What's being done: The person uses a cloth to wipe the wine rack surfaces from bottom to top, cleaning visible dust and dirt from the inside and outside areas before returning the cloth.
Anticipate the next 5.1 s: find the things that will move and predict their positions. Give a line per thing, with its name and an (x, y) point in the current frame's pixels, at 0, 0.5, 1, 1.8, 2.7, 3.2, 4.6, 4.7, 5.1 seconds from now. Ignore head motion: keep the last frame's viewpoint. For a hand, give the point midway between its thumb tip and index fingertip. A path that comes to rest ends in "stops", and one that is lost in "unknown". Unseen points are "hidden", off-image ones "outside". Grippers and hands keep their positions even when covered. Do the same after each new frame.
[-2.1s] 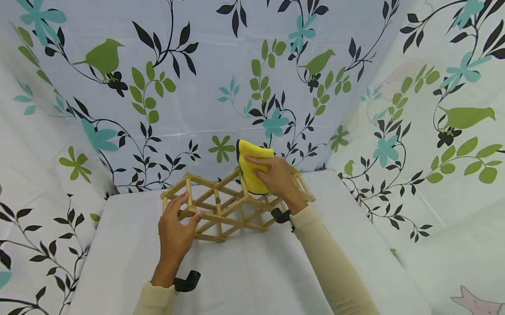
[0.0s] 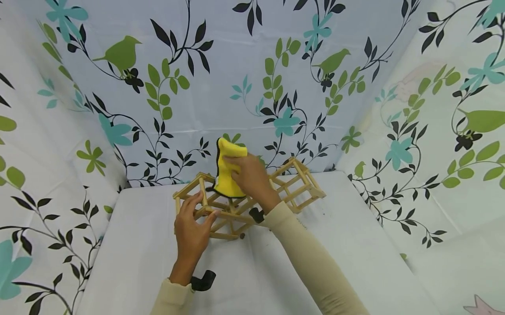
yellow cloth with black trim: (229, 167) (234, 172) (216, 186) (176, 191) (176, 176) (173, 206) (215, 188) (217, 191) (289, 157)
left hand: (208, 201) (208, 201) (202, 205) (178, 219) (178, 222) (179, 226) (180, 222) (180, 222) (174, 219)
right hand: (225, 167) (228, 170) (210, 182) (175, 191) (173, 176) (172, 206) (212, 193) (214, 197) (283, 157)

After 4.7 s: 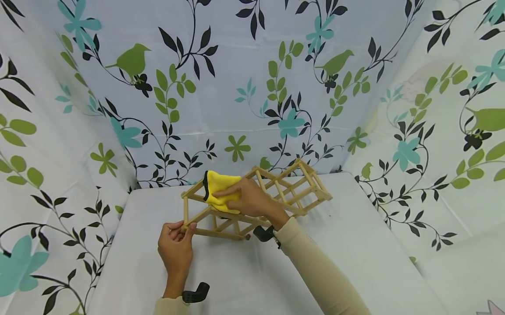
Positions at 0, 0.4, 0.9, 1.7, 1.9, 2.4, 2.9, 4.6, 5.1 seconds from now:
yellow cloth with black trim: (222, 191) (292, 158) (330, 172) (296, 196) (295, 196) (292, 197) (290, 198) hidden hidden
left hand: (186, 221) (180, 218) (182, 207) (205, 191) (204, 191) (204, 191) (208, 193) stops
right hand: (218, 196) (286, 158) (323, 170) (289, 191) unknown

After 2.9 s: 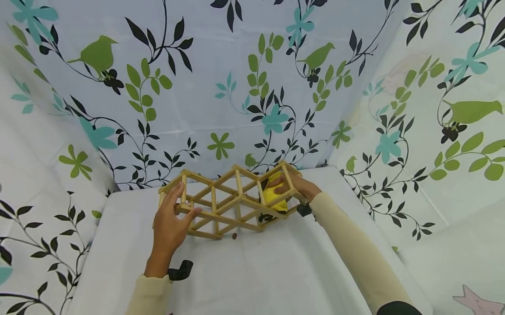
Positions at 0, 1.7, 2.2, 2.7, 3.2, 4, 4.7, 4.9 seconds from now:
yellow cloth with black trim: (275, 195) hidden hidden (229, 201) (254, 183) (297, 194) (308, 190) (301, 191)
wooden lattice wine rack: (234, 202) (237, 201) (238, 200) (239, 200) (239, 201) (237, 198) (245, 201) (245, 201)
left hand: (189, 195) (191, 197) (192, 196) (193, 197) (195, 197) (184, 191) (208, 186) (229, 195)

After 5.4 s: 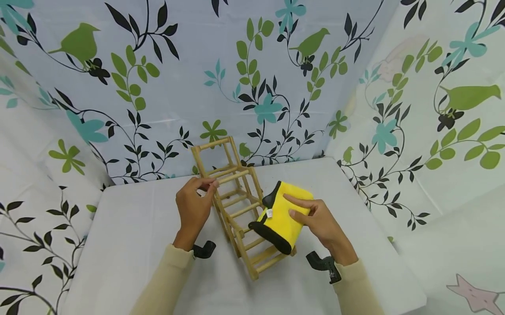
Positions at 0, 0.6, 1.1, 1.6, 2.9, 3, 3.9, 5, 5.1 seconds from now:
yellow cloth with black trim: (283, 217) (271, 187) (255, 189) (283, 166) (303, 204) (302, 200) (267, 208) (236, 204) (247, 207)
wooden lattice wine rack: (239, 206) (232, 211) (222, 214) (217, 208) (220, 193) stops
left hand: (213, 180) (210, 211) (194, 216) (186, 218) (166, 187) stops
right hand: (281, 204) (271, 178) (252, 181) (282, 158) (296, 195) (293, 193) (265, 203) (234, 202) (240, 201)

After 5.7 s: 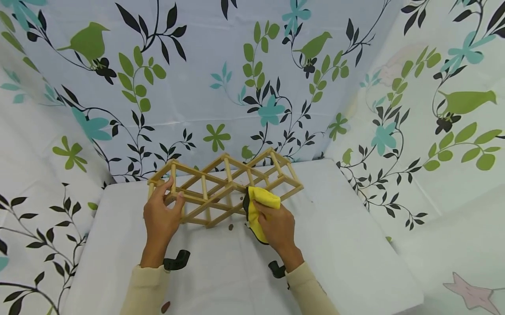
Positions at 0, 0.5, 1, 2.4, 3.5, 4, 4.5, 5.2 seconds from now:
yellow cloth with black trim: (260, 212) (223, 218) (227, 205) (178, 213) (175, 237) (185, 245) (204, 237) (229, 226)
right hand: (251, 205) (218, 211) (221, 205) (172, 213) (167, 230) (176, 231) unknown

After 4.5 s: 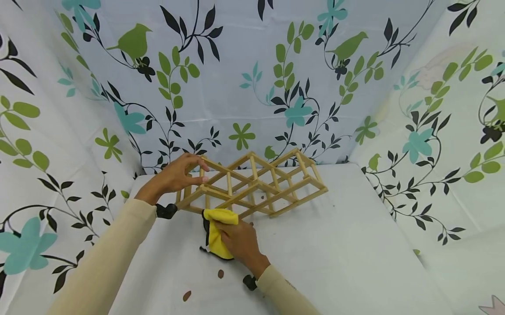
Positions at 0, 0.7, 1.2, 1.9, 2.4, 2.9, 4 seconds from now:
yellow cloth with black trim: (228, 232) (252, 224) (253, 224) (270, 205) (278, 217) (267, 223) (314, 195)

